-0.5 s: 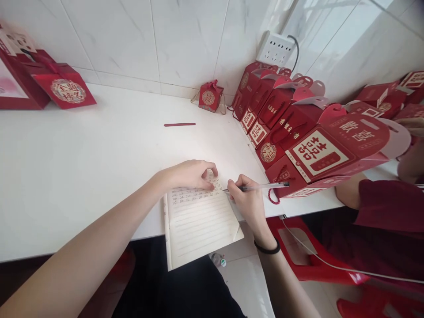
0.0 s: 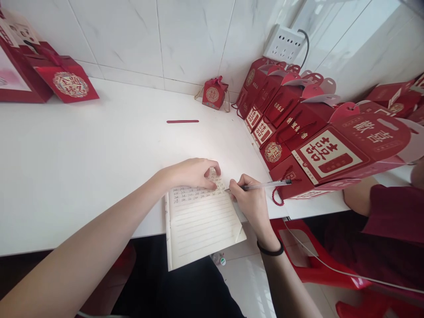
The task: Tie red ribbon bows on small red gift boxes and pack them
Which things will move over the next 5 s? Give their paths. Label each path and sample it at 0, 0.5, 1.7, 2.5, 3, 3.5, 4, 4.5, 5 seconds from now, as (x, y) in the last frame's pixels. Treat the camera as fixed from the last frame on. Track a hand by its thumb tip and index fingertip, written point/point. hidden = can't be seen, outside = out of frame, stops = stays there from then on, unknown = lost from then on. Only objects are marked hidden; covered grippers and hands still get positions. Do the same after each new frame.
small red gift box with ribbon bow: (67, 80) (67, 80) (58, 79) (136, 118) (96, 152) (113, 221) (103, 220) (104, 226) (121, 215)
clear pen with black grip: (261, 185) (262, 186) hidden hidden (233, 232) (180, 304) outside outside outside
left hand: (216, 188)/(218, 177) (216, 188)/(218, 177) (71, 96)/(49, 69) (126, 121)/(120, 100) (68, 179)/(33, 127) (48, 287)/(69, 185) (41, 254)/(56, 219) (38, 221)/(68, 217) (99, 217)/(102, 213)

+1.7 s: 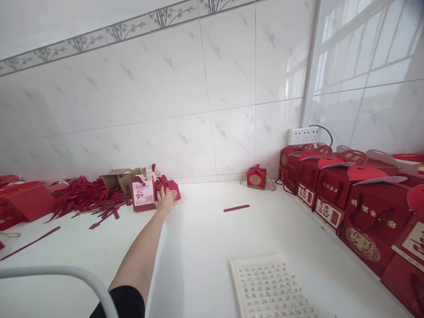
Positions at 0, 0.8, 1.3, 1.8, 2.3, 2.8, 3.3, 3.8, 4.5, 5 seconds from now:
small red gift box with ribbon bow: (170, 191) (208, 210) (193, 248) outside outside outside outside outside outside outside
left hand: (175, 200)/(169, 188) (205, 216)/(201, 200) (186, 275)/(177, 236) outside/(190, 282) outside/(190, 317) (182, 316)/(190, 317) outside outside outside outside

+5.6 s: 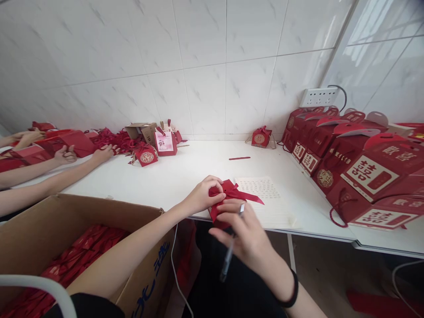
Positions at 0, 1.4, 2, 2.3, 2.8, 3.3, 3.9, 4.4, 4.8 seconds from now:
clear pen with black grip: (231, 245) (265, 216) (283, 222) (253, 202) (243, 200) (238, 202) (238, 200) (237, 203) (236, 199)
left hand: (225, 196)/(221, 197) (226, 198)/(223, 199) (219, 192)/(218, 190) (207, 193)/(206, 193) (210, 187)/(206, 195) (225, 195)/(223, 195) (228, 193)/(225, 196) stops
right hand: (221, 221)/(222, 217) (251, 195)/(256, 194) (256, 200)/(260, 207) (241, 188)/(243, 187) (237, 186)/(234, 185) (232, 190)/(231, 190) (233, 188)/(233, 189) (235, 193)/(234, 190) (234, 190)/(237, 189)

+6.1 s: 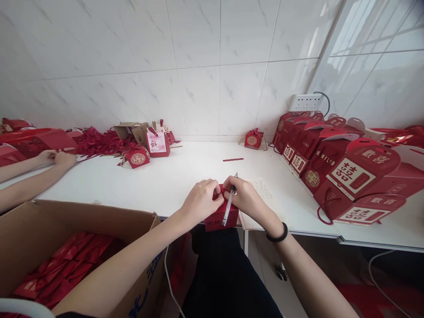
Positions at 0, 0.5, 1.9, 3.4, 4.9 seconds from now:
clear pen with black grip: (230, 201) (237, 202) (241, 200) (221, 230) (268, 219)
left hand: (217, 195)/(218, 197) (219, 197)/(216, 196) (204, 189)/(197, 206) (208, 192)/(205, 202) (223, 199)/(223, 202)
right hand: (229, 193)/(227, 192) (228, 194)/(232, 192) (226, 190)/(232, 192) (215, 208)/(217, 203) (248, 202)/(250, 203)

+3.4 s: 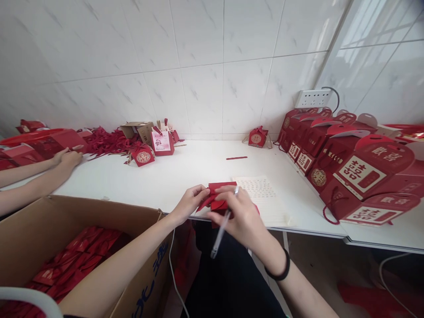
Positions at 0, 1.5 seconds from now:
clear pen with black grip: (223, 226) (270, 217)
left hand: (211, 190)/(207, 199) (225, 197)/(226, 199)
right hand: (217, 205)/(219, 200) (250, 200)/(252, 201)

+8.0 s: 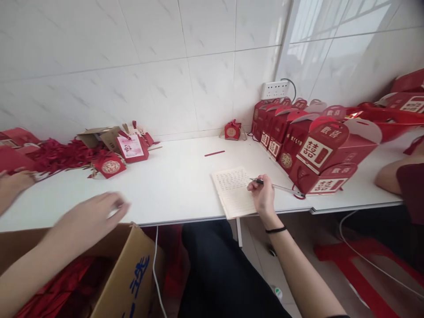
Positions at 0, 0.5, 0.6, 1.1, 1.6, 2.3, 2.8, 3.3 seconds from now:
clear pen with black grip: (273, 185) (278, 184) (278, 184) (276, 186) (248, 184) stops
right hand: (261, 173)/(260, 180) (271, 172)/(269, 188) (271, 174)/(271, 189) (260, 180)/(260, 194) (229, 183)/(238, 190) (229, 186)/(238, 190) stops

